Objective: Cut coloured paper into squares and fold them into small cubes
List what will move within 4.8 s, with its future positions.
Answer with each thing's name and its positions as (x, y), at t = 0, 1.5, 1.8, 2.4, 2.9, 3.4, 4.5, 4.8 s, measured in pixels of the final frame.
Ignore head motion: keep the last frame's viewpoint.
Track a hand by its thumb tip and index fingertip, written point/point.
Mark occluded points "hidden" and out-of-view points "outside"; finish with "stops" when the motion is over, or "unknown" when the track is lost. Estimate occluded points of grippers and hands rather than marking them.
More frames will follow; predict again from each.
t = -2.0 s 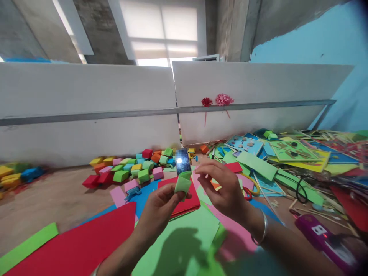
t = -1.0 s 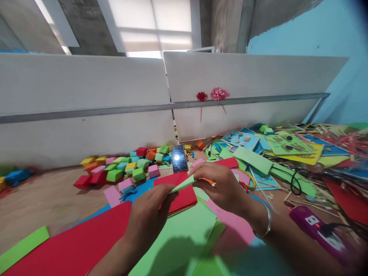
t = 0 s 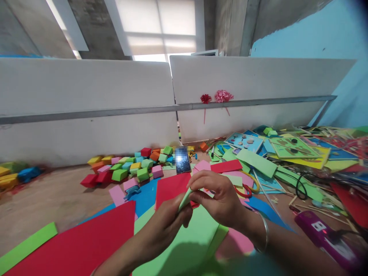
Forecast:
folded light green paper: (185, 199) (196, 196) (194, 206) (184, 197) (186, 199) (184, 200) (191, 192) (189, 190)
left hand: (192, 205)/(187, 222) (201, 206)/(203, 216) (202, 209)/(206, 214) (189, 198)/(191, 212) (195, 198)/(196, 210) (197, 198)/(195, 210) (200, 207)/(197, 213) (199, 208)/(197, 206)
right hand: (190, 193)/(189, 198) (183, 199)/(191, 198) (187, 188)/(191, 199) (195, 187)/(186, 175) (198, 188)/(189, 174) (190, 186)/(188, 181) (197, 181)/(205, 191) (200, 173)/(206, 184)

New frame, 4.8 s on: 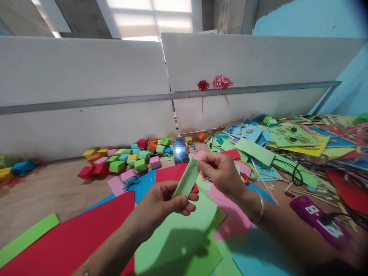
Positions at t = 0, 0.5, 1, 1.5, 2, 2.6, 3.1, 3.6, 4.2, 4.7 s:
folded light green paper: (186, 180) (188, 197) (181, 201) (189, 212) (188, 241) (197, 235) (192, 236) (192, 230) (192, 225) (192, 225)
left hand: (196, 197)/(194, 195) (199, 194)/(197, 200) (189, 202)/(182, 204) (183, 232)/(179, 204) (181, 221)/(176, 222) (176, 234)/(187, 215) (169, 229)/(179, 234) (182, 238)/(179, 246) (190, 248)/(189, 243) (180, 242)/(185, 249)
right hand: (197, 163)/(204, 173) (188, 176)/(197, 185) (180, 176)/(187, 183) (199, 207)/(204, 212) (189, 236)/(197, 240) (202, 230)/(202, 227) (213, 228)/(199, 232) (207, 224)/(204, 232) (204, 234)/(201, 233) (200, 234)/(201, 237)

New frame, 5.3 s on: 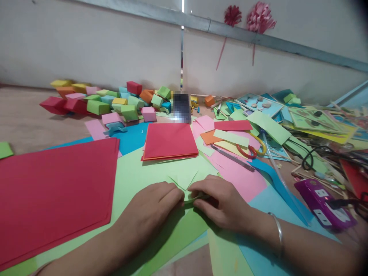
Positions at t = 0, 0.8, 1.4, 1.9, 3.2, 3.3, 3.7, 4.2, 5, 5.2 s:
folded light green paper: (186, 187) (186, 192) (183, 188) (184, 184) (185, 186) (187, 187) (187, 188) (186, 193) (191, 171) (203, 187)
left hand: (177, 197)/(176, 209) (175, 193)/(176, 198) (175, 188)/(177, 168) (175, 186)/(180, 173) (188, 195)/(183, 193) (189, 196)/(184, 192) (187, 193)/(185, 191) (174, 196)/(178, 185) (203, 169)/(207, 163) (204, 184)/(213, 180)
right hand: (197, 198)/(189, 197) (195, 186)/(196, 192) (195, 185)/(194, 189) (198, 184)/(200, 166) (192, 193)/(195, 190) (193, 191)/(196, 191) (195, 187)/(202, 193) (203, 198)/(188, 191) (222, 182)/(210, 186) (216, 192)/(209, 178)

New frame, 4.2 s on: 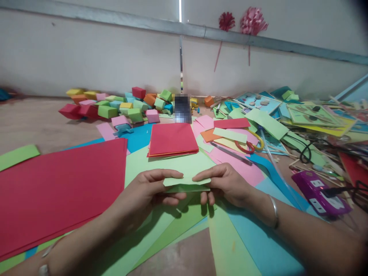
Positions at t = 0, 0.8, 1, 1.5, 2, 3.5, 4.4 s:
folded light green paper: (187, 182) (191, 162) (201, 175) (206, 169) (209, 177) (206, 179) (197, 173)
left hand: (177, 186)/(180, 176) (201, 159)/(206, 156) (203, 174)/(212, 171) (206, 174)/(207, 178) (210, 180)/(210, 188) (205, 175)/(202, 180) (189, 169)/(187, 173)
right hand: (202, 186)/(189, 181) (219, 172)/(207, 175) (211, 177)/(205, 165) (215, 167)/(212, 176) (215, 170)/(216, 180) (211, 171)/(209, 179) (211, 167)/(210, 170)

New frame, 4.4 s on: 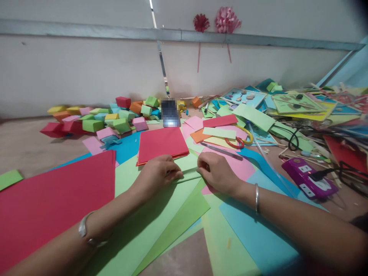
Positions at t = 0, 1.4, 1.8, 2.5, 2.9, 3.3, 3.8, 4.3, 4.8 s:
folded light green paper: (189, 176) (193, 175) (186, 177) (197, 180) (187, 172) (189, 173) (186, 172) (199, 174) (192, 175)
left hand: (180, 172)/(178, 177) (172, 189)/(177, 190) (154, 194)/(161, 202) (189, 176)/(193, 183) (195, 185)/(199, 193) (193, 194)/(204, 183) (193, 191)/(198, 198) (187, 178)/(191, 181) (182, 175)/(185, 165)
right hand: (202, 167)/(201, 171) (207, 191)/(212, 199) (208, 191)/(213, 201) (197, 172)/(195, 180) (198, 175)/(202, 186) (204, 168)/(204, 177) (195, 177)/(199, 187) (207, 153)/(210, 166) (201, 181)/(201, 171)

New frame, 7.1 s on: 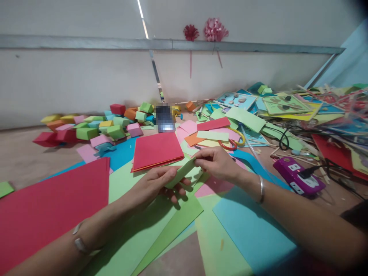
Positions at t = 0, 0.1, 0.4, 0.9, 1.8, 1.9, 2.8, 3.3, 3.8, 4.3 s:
folded light green paper: (181, 173) (180, 175) (188, 175) (184, 174) (180, 176) (178, 179) (181, 169) (181, 171) (183, 178) (185, 177)
left hand: (180, 166)/(189, 179) (181, 169)/(190, 181) (187, 177)/(194, 175) (179, 165)/(183, 167) (181, 166)/(179, 171) (183, 169)/(180, 172) (163, 172)/(161, 153) (163, 170)/(168, 163) (172, 172)/(174, 172) (172, 177)/(178, 175)
right hand: (194, 162)/(189, 164) (193, 163)/(188, 164) (184, 172)/(183, 164) (195, 170)/(187, 153) (196, 165)/(195, 161) (193, 168)/(193, 162) (197, 164)/(197, 158) (205, 165)/(205, 166) (192, 167)/(187, 162) (196, 167)/(201, 173)

